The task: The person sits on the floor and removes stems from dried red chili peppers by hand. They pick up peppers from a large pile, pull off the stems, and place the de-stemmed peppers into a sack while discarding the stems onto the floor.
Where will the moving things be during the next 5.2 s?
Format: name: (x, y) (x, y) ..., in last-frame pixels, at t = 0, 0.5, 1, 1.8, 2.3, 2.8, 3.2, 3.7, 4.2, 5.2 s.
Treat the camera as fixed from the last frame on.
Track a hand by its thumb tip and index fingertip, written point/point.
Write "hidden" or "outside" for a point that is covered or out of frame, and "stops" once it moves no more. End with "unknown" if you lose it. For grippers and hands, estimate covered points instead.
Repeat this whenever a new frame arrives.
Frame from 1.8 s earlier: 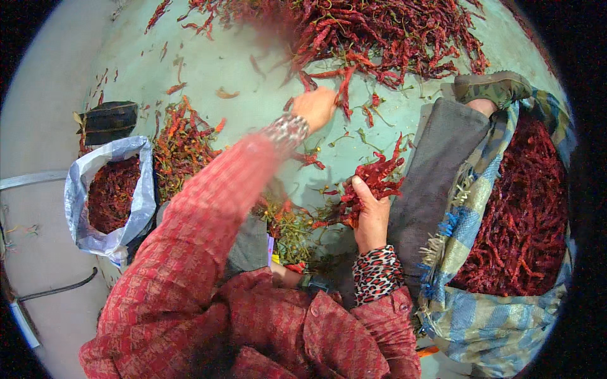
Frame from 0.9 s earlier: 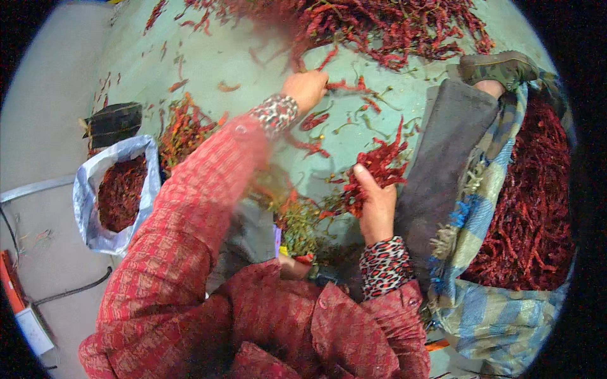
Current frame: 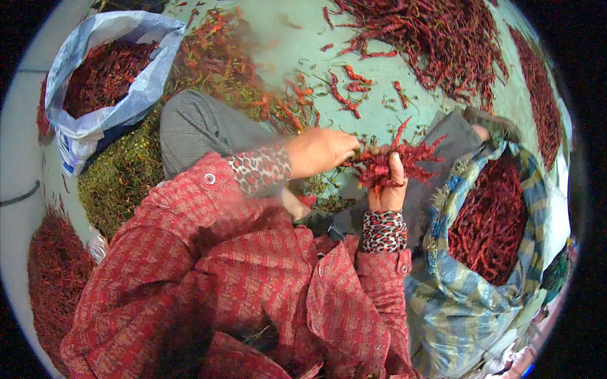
bunch of dried red chilies: (398, 163) (469, 235) hidden hidden hidden hidden hidden hidden hidden hidden
bunch of dried red chilies: hidden hidden hidden (375, 168) (371, 171) (380, 169) (380, 165) (381, 159) (381, 158) (362, 168)
thin dried red chili: (340, 96) (340, 96) (352, 123) (367, 166) hidden hidden hidden hidden hidden hidden
orange-red dried chili: (357, 75) (357, 75) (357, 75) (357, 75) (357, 75) (357, 75) (357, 75) (385, 153) (388, 153) hidden
stubby dark red chili: (358, 87) (358, 87) (358, 87) (358, 87) (358, 87) (358, 87) (358, 87) (358, 87) (358, 87) (366, 159)
left hand: (351, 159)/(354, 149) (336, 132)/(336, 129) (347, 98)/(347, 92) (370, 158)/(373, 152) (371, 155)/(369, 155) (373, 148)/(366, 151) (342, 74)/(343, 70) (360, 148)/(361, 143) (346, 96)/(346, 88) (361, 144)/(360, 149)
right hand: (394, 156)/(385, 149) (476, 225)/(468, 213) (489, 227)/(495, 214) (389, 158)/(388, 151) (385, 154)/(381, 153) (392, 155)/(389, 156) (387, 147)/(383, 147) (375, 147)/(373, 143) (383, 144)/(377, 143) (355, 162)/(349, 155)

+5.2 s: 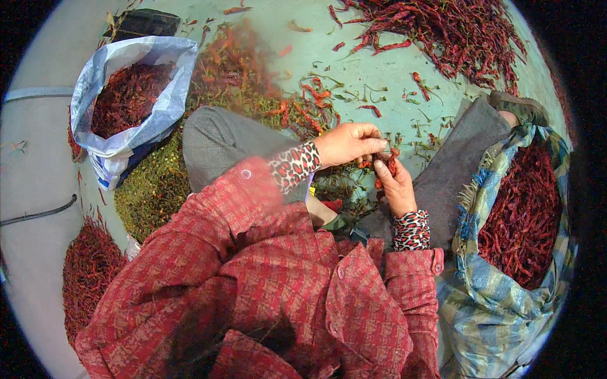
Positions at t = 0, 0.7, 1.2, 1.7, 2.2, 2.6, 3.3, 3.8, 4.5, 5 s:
bunch of dried red chilies: (387, 169) (416, 157) (425, 155) (428, 154) (414, 149) (414, 150) (412, 151) (395, 154) (411, 157) (412, 152)
short dried red chili: (420, 85) (420, 85) (420, 85) (428, 145) hidden hidden hidden hidden hidden hidden
long wrinkled red chili: (393, 45) (393, 45) (393, 45) (393, 45) (393, 45) (393, 45) (398, 112) (380, 165) (390, 172) (399, 168)
curled dark red chili: hidden hidden hidden hidden hidden hidden (397, 70) (397, 70) (397, 70) (421, 111)
left hand: (383, 144)/(383, 149) (366, 114)/(368, 105) (408, 100)/(409, 96) (418, 140)/(418, 133) (414, 132)/(410, 131) (441, 142)/(438, 140) (380, 128)/(375, 122) (398, 132)/(396, 135) (380, 105)/(371, 101) (403, 118)/(402, 112)
right hand: (379, 163)/(374, 156) (417, 144)/(416, 144) (429, 142)/(425, 141) (431, 140)/(426, 138) (406, 141)/(404, 144) (404, 144)/(401, 147) (414, 134)/(408, 137) (386, 143)/(382, 138) (405, 139)/(397, 141) (421, 135)/(412, 137)

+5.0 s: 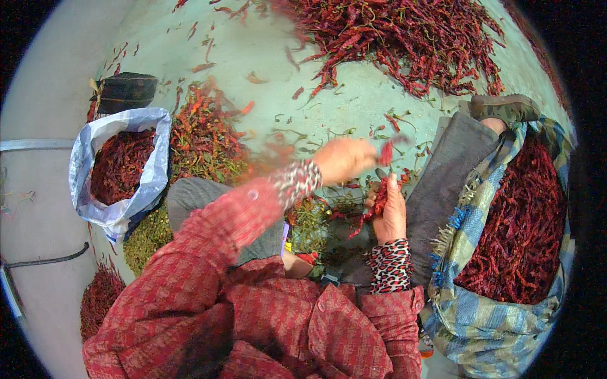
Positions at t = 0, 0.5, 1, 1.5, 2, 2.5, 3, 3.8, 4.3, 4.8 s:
bunch of dried red chilies: (383, 195) (375, 202) (382, 194) (390, 187) (389, 187) (375, 198) (357, 209) (359, 252) (392, 240) (376, 229)
curled dark red chili: (387, 151) (374, 200) hidden hidden hidden hidden hidden hidden hidden hidden
dried red chili: hidden hidden hidden (329, 125) (350, 115) (366, 191) hidden hidden hidden hidden
left hand: (370, 161)/(370, 153) (361, 175)/(355, 177) (351, 68)/(345, 59) (340, 92)/(338, 88) (341, 133)/(337, 131) (345, 211)/(346, 200) (344, 200)/(343, 191) (341, 227)/(338, 222) (378, 179)/(377, 171) (363, 207)/(363, 202)
right hand: (391, 176)/(382, 178) (364, 192)/(369, 190) (369, 187)/(372, 187) (384, 176)/(382, 181) (387, 173)/(381, 175) (373, 187)/(365, 185) (348, 207)/(348, 200) (341, 242)/(341, 238) (402, 217)/(399, 219) (378, 214)/(373, 213)

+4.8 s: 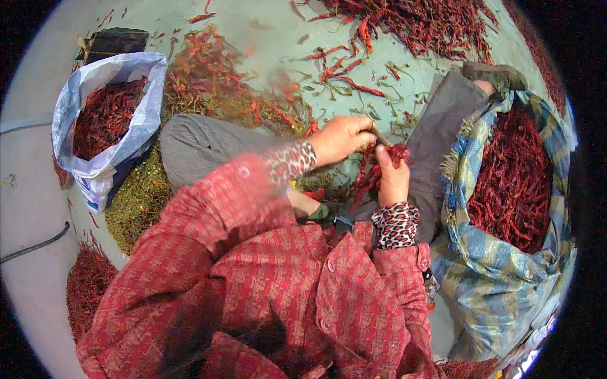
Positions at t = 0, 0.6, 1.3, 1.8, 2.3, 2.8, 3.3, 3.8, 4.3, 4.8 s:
bunch of dried red chilies: (383, 163) (394, 163) (386, 156) (387, 160) (383, 157) (383, 157) (381, 149) (383, 156) (384, 154) (375, 153)
slender dark red chili: (362, 88) (362, 88) (381, 147) hidden hidden hidden hidden hidden hidden hidden
narrow crimson chili: (348, 68) (348, 68) (348, 68) (352, 66) (329, 110) (329, 110) (329, 110) (329, 110) (329, 110) hidden
left hand: (371, 138)/(370, 136) (353, 115)/(353, 110) (378, 133)/(376, 133) (341, 95)/(339, 89) (322, 92)/(315, 86) (312, 87)/(301, 80) (356, 145)/(355, 137) (359, 152)/(358, 154) (313, 64)/(308, 60) (336, 130)/(334, 127)
right hand: (384, 147)/(379, 148) (395, 147)/(395, 144) (377, 147)/(379, 141) (387, 142)/(388, 137) (384, 140)/(382, 139) (385, 141)/(384, 140) (372, 137)/(371, 133) (390, 133)/(385, 136) (391, 134)/(386, 134) (373, 137)/(369, 133)

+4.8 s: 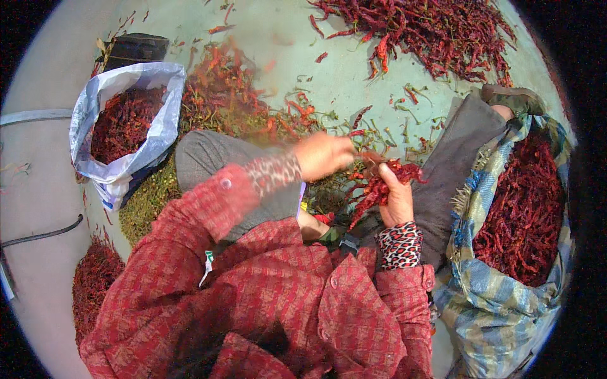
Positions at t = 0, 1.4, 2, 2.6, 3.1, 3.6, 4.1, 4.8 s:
bunch of dried red chilies: (387, 182) (396, 171) (397, 173) (412, 166) (402, 168) (382, 181) (376, 191) (398, 165)
long bright red chili: (382, 51) (385, 75) (410, 147) (436, 146) (425, 146) hidden hidden hidden
small orange-red chili: hidden (409, 98) (407, 90) (415, 97) (380, 101) hidden hidden hidden
left hand: (350, 157)/(348, 152) (359, 85)/(354, 80) (372, 163)/(366, 168) (397, 103)/(401, 99) (372, 111)/(369, 110) (376, 155)/(376, 151) (374, 155)/(371, 156) (381, 34)/(368, 30)
right hand: (386, 166)/(383, 161) (398, 152)/(394, 154) (406, 152)/(401, 152) (423, 151)/(417, 146) (408, 149)/(406, 148) (387, 164)/(388, 157) (375, 173)/(378, 168) (400, 152)/(399, 150)

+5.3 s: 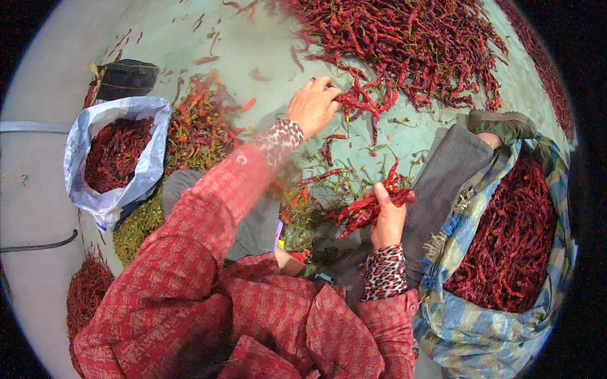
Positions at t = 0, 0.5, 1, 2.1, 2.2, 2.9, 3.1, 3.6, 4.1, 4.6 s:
bunch of dried red chilies: (376, 202) (375, 203) (383, 200) (381, 208) (380, 207) (345, 242) (354, 263) hidden hidden hidden
thick dried red chili: hidden hidden hidden hidden hidden (322, 199) (297, 217) (304, 230) (310, 254) (329, 234)
left hand: (339, 112)/(339, 101) (350, 199)/(349, 191) (341, 123)/(346, 112) (332, 118)/(328, 110) (331, 117)/(326, 109) (331, 216)/(335, 215) (314, 246)/(319, 254) (295, 256)/(297, 257) (289, 274)/(295, 265) (287, 270)/(294, 265)
right hand: (376, 187)/(378, 185) (378, 187)/(381, 181) (397, 182)/(394, 177) (385, 193)/(384, 184) (385, 193)/(384, 185) (334, 235)/(339, 215) (336, 260)/(343, 243) (542, 291)/(549, 283) (301, 265)/(306, 255) (328, 238)/(328, 226)

